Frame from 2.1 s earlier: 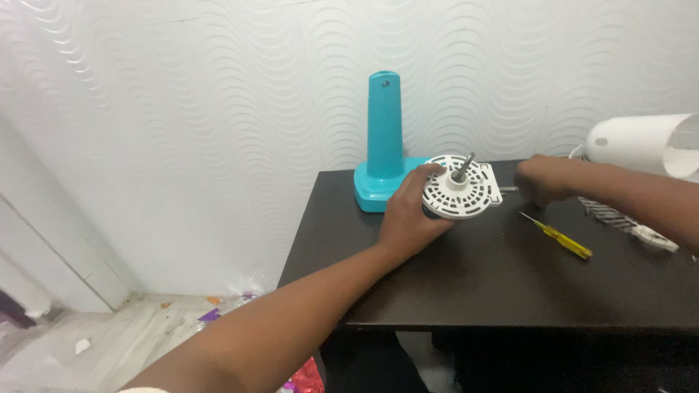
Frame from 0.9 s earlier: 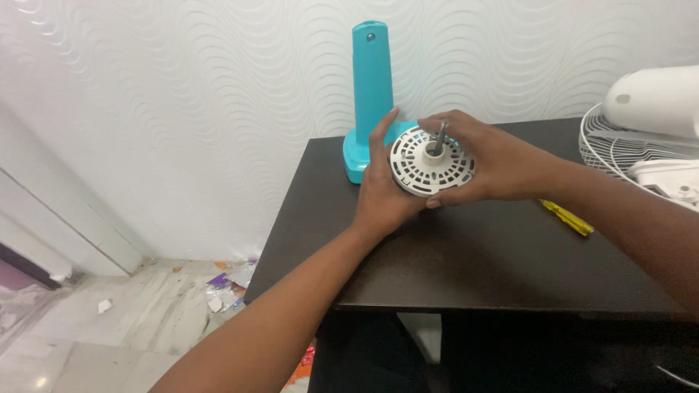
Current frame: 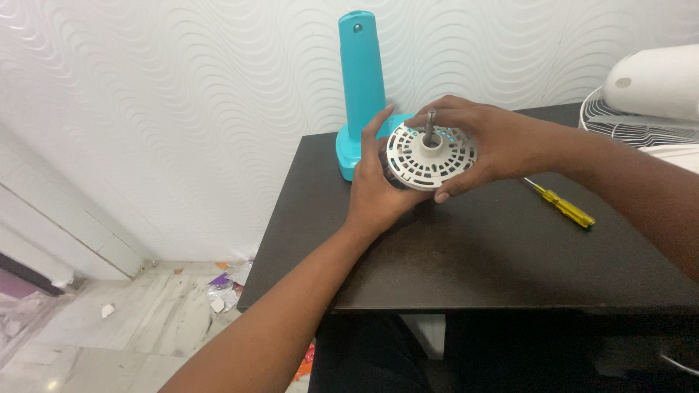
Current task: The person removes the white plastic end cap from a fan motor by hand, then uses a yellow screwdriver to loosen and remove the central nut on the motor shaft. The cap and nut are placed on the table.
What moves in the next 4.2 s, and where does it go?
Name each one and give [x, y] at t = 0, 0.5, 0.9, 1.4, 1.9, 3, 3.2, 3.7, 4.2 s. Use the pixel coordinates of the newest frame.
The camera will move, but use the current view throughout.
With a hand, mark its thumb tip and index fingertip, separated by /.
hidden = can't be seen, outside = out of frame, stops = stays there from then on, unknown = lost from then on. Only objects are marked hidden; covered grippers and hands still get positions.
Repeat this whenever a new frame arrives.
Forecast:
white round slotted motor end cap: [431, 154] [420, 147] [408, 143] [436, 158] [431, 152] [421, 159] stops
left hand: [444, 185]/[388, 106] [439, 177]/[377, 105] [425, 164]/[376, 107] [445, 191]/[392, 105] [437, 187]/[384, 114] [437, 202]/[414, 127] [438, 203]/[412, 130] [436, 202]/[413, 129] [439, 200]/[401, 123]
right hand: [439, 207]/[407, 124] [462, 190]/[447, 95] [434, 172]/[425, 131] [433, 188]/[423, 127] [428, 190]/[415, 129] [431, 209]/[405, 140] [427, 211]/[409, 142] [427, 204]/[404, 132] [428, 207]/[411, 140]

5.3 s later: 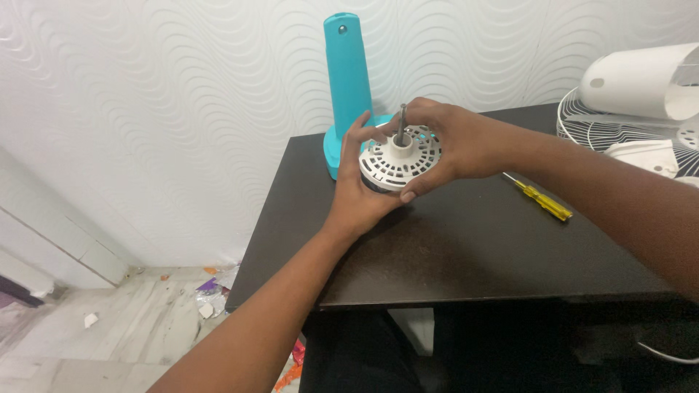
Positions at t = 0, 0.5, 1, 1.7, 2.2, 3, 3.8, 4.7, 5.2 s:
small metal screw: hidden [521, 153] [521, 153] [482, 144] [466, 131] hidden hidden hidden hidden
left hand: [420, 194]/[383, 131] [419, 189]/[384, 134] [421, 193]/[390, 141] [423, 186]/[385, 137] [418, 181]/[378, 125] [425, 186]/[362, 106] [430, 208]/[363, 104] [425, 196]/[381, 131] [421, 196]/[383, 136]
right hand: [415, 203]/[388, 138] [438, 196]/[393, 100] [530, 153]/[519, 143] [490, 152]/[486, 146] [480, 123]/[473, 120] [497, 85]/[469, 92] [424, 201]/[408, 116] [414, 176]/[419, 103] [413, 174]/[420, 101]

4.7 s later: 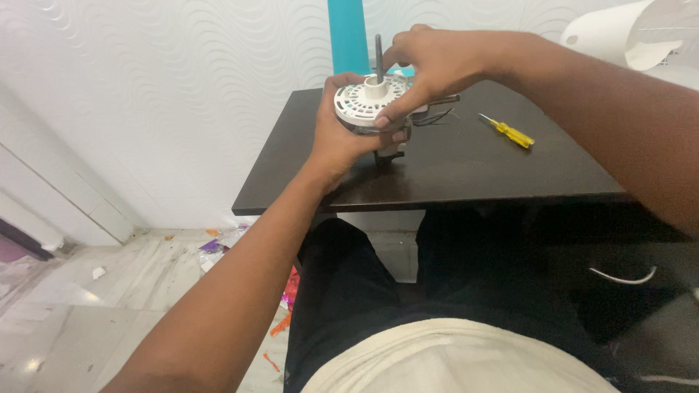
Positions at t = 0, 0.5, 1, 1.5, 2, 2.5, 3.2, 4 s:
white round slotted motor end cap: [374, 100] [378, 100] [377, 104] [379, 106] [382, 108] [383, 109] [380, 105] [390, 108]
left hand: [401, 140]/[365, 82] [397, 139]/[366, 86] [391, 137]/[369, 91] [405, 142]/[375, 93] [402, 144]/[379, 91] [404, 145]/[380, 91] [401, 143]/[379, 89] [405, 145]/[385, 94]
right hand: [395, 127]/[404, 64] [394, 125]/[404, 61] [402, 134]/[400, 65] [407, 140]/[394, 71] [412, 143]/[394, 68] [409, 148]/[395, 71] [404, 140]/[397, 76] [493, 117]/[480, 119]

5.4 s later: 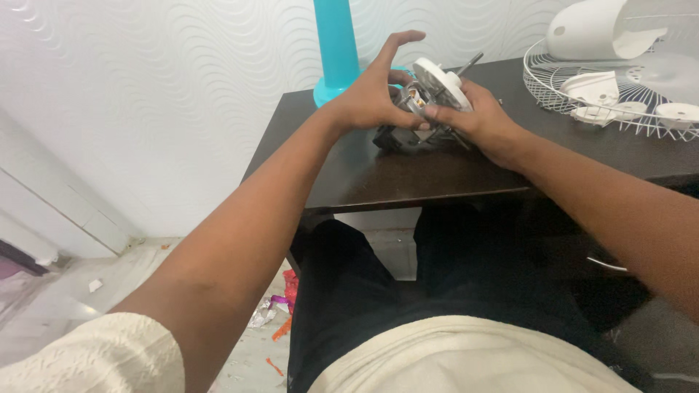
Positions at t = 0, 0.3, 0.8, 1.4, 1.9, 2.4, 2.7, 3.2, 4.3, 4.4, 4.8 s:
white round slotted motor end cap: [441, 84] [479, 57] [448, 103] [466, 121] stops
grey metal fan motor with shaft: [415, 107] [408, 110] [384, 114] [383, 120] [400, 100] [426, 73] [421, 80] [414, 80] [417, 74] [413, 76] [389, 95]
left hand: [421, 130]/[421, 39] [410, 132]/[407, 56] [384, 136]/[384, 67] [375, 97]/[370, 66] [322, 99]/[324, 81] [370, 79]/[358, 57] [395, 94]/[381, 59] [379, 94]/[374, 69] [378, 100]/[364, 69] [374, 96]/[363, 69] [396, 117]/[363, 61]
right hand: [424, 110]/[429, 83] [480, 68]/[482, 45] [443, 126]/[471, 88] [379, 131]/[391, 89] [423, 73]/[401, 90] [460, 56]/[417, 83] [452, 57]/[412, 84] [443, 58]/[411, 83] [453, 54]/[404, 92] [449, 55]/[406, 90] [398, 99]/[412, 71]

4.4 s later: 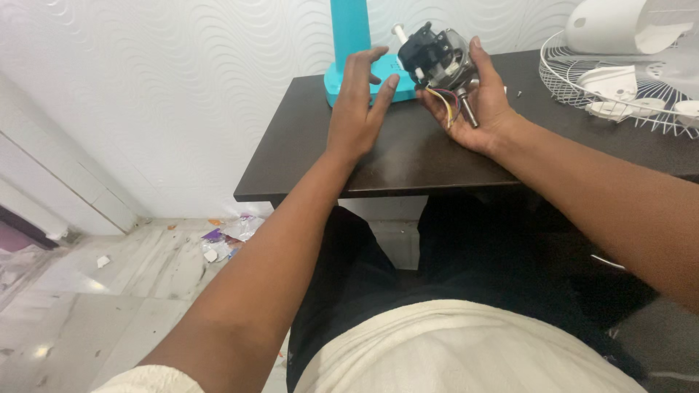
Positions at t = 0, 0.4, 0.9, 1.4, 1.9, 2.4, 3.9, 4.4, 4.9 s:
white round slotted motor end cap: [518, 103] [518, 103] [518, 103] [531, 105] [497, 68] [419, 28] [395, 78] stops
grey metal fan motor with shaft: [437, 60] [412, 79] [399, 99] [381, 96] [379, 96] [377, 97] [373, 106] stops
left hand: [396, 79]/[385, 50] [419, 102]/[387, 41] [411, 138]/[400, 52] [403, 125]/[378, 70] [402, 125]/[376, 69] [403, 127]/[368, 67] [405, 131]/[375, 67] stops
right hand: [477, 38]/[428, 75] [422, 83]/[436, 55] [390, 132]/[406, 62] [495, 106]/[517, 79] [491, 72]/[489, 54] [407, 59]/[400, 25] [386, 106]/[386, 77] [383, 98]/[394, 75] [384, 96]/[393, 74]

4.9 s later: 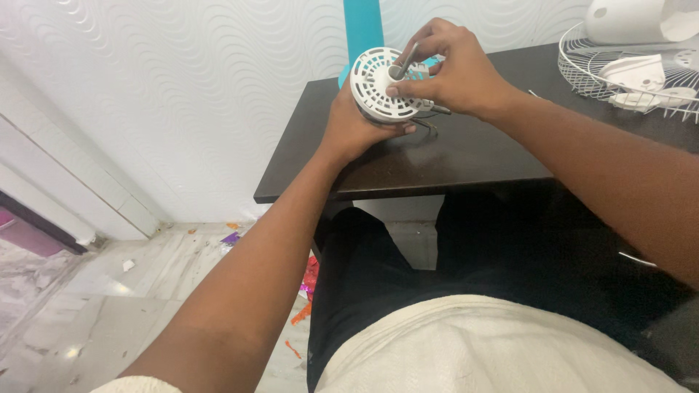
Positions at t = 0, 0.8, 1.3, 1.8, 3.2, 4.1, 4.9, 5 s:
white round slotted motor end cap: [389, 84] [390, 86] [394, 90] [395, 90] [391, 84] [433, 58] stops
grey metal fan motor with shaft: [380, 107] [382, 105] [387, 106] [388, 106] [385, 104] [435, 83] [431, 84] [429, 85]
left hand: [413, 129]/[382, 68] [413, 128]/[380, 67] [413, 129]/[379, 75] [415, 129]/[378, 74] [415, 120]/[378, 70] [466, 82]/[422, 57] [463, 90]/[419, 44] [462, 89]/[415, 43]
right hand: [391, 95]/[399, 73] [417, 122]/[411, 54] [602, 90]/[629, 49] [625, 88]/[618, 76] [570, 83]/[582, 69] [493, 87]/[489, 76] [491, 85]/[493, 80] [492, 83]/[493, 80]

